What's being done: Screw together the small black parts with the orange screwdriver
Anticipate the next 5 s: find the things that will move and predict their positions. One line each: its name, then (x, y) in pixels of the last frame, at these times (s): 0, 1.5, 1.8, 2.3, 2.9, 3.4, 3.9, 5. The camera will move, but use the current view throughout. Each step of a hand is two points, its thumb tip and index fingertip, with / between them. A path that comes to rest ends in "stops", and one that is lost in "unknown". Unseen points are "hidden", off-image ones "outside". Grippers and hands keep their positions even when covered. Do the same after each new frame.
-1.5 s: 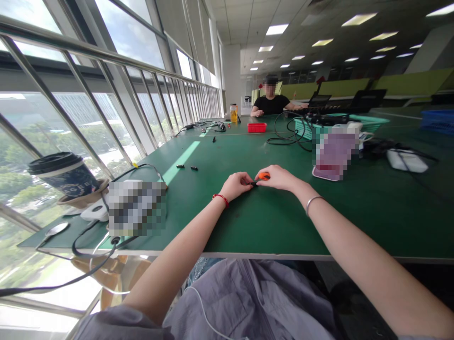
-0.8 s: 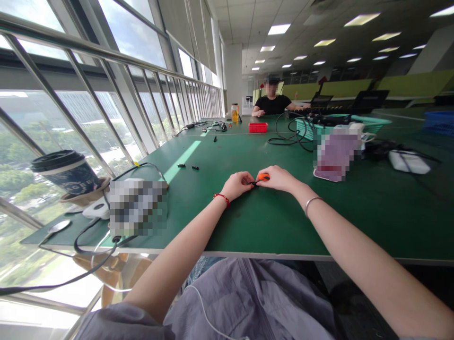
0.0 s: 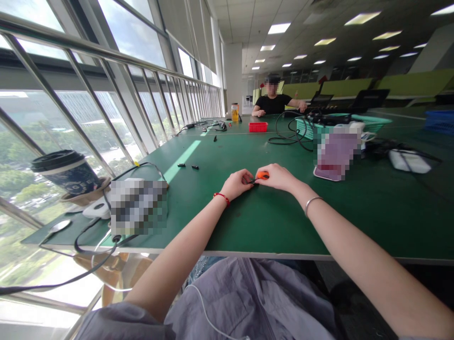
orange and black screwdriver: (262, 176) (267, 174) (261, 180) (264, 177) (284, 167) (280, 168) (277, 172) (276, 172)
small black part: (252, 181) (253, 185) (253, 184) (254, 186) (251, 182) (213, 173) (205, 174) (205, 174)
left hand: (251, 186)/(252, 181) (253, 191)/(251, 191) (253, 188)/(251, 190) (253, 189)/(254, 187) (251, 187)/(249, 187) (215, 176)/(212, 177) (204, 174)/(202, 174) (204, 175)/(203, 175)
right hand: (257, 182)/(258, 181) (261, 183)/(262, 183) (255, 188)/(257, 189) (257, 187)/(261, 188) (279, 170)/(278, 168) (276, 173)/(275, 171) (273, 177)/(273, 176) (272, 177)/(271, 176)

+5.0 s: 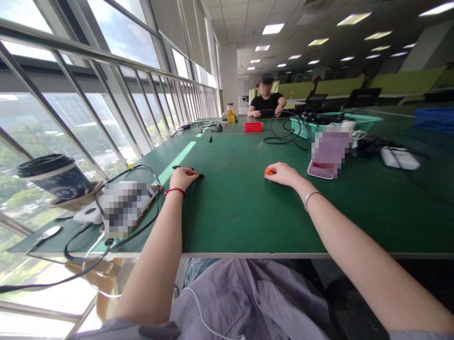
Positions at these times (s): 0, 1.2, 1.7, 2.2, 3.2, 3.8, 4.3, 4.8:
orange and black screwdriver: (270, 172) (277, 157) (270, 161) (270, 160) (269, 158) (267, 160) stops
small black part: (199, 176) (252, 183) stops
left hand: (198, 177)/(197, 176) (247, 186)/(249, 184) stops
right hand: (266, 177)/(266, 176) (278, 138)/(275, 156) (263, 147)/(270, 162) (264, 148)/(270, 163) (266, 145)/(267, 146) (261, 151)/(266, 145) stops

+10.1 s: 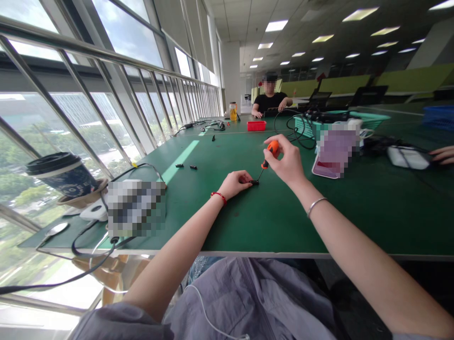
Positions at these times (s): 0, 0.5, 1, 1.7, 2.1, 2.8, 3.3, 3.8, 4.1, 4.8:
orange and black screwdriver: (268, 158) (262, 171) (258, 177) (258, 177) (258, 176) (272, 161) (272, 160) stops
right hand: (264, 153)/(264, 150) (260, 175)/(256, 174) (257, 182)/(254, 180) (255, 182)/(254, 179) (256, 183)/(254, 180) (264, 148)/(272, 162) (264, 149)/(272, 161) (264, 157)/(270, 147) stops

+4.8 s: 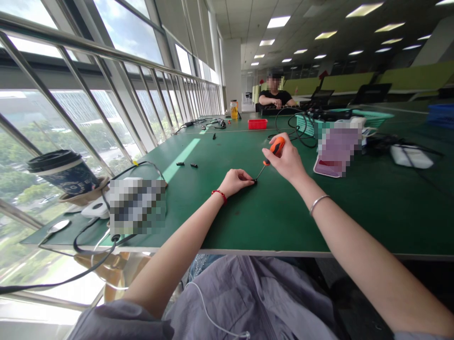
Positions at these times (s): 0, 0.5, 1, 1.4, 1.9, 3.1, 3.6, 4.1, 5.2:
orange and black screwdriver: (271, 156) (270, 154) (269, 154) (268, 154) (270, 154) (269, 152) (271, 153) (269, 152) (263, 174)
right hand: (264, 153)/(271, 147) (265, 160)/(270, 146) (262, 159)/(268, 147) (261, 160)/(267, 148) (260, 160)/(267, 151) (262, 158)/(268, 149) (264, 159)/(269, 147) (261, 158)/(267, 148) (257, 182)/(256, 176)

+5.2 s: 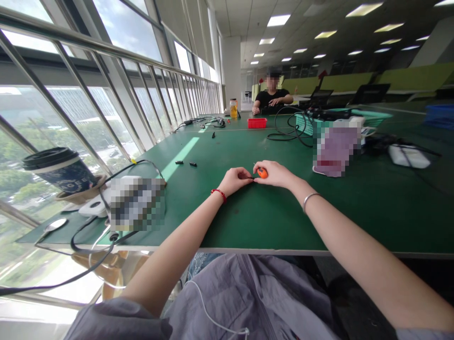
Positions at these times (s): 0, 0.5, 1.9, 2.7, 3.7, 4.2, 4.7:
small black part: (252, 178) (253, 177) (251, 176) (251, 179) (201, 166) (195, 171) (192, 172)
left hand: (253, 181)/(250, 180) (254, 180)/(249, 179) (249, 178)/(248, 178) (249, 182)/(251, 183) (202, 168)/(201, 167) (195, 173)/(194, 172) (192, 173)/(188, 172)
right hand: (256, 181)/(255, 175) (257, 182)/(254, 178) (255, 179)/(253, 176) (259, 170)/(258, 169) stops

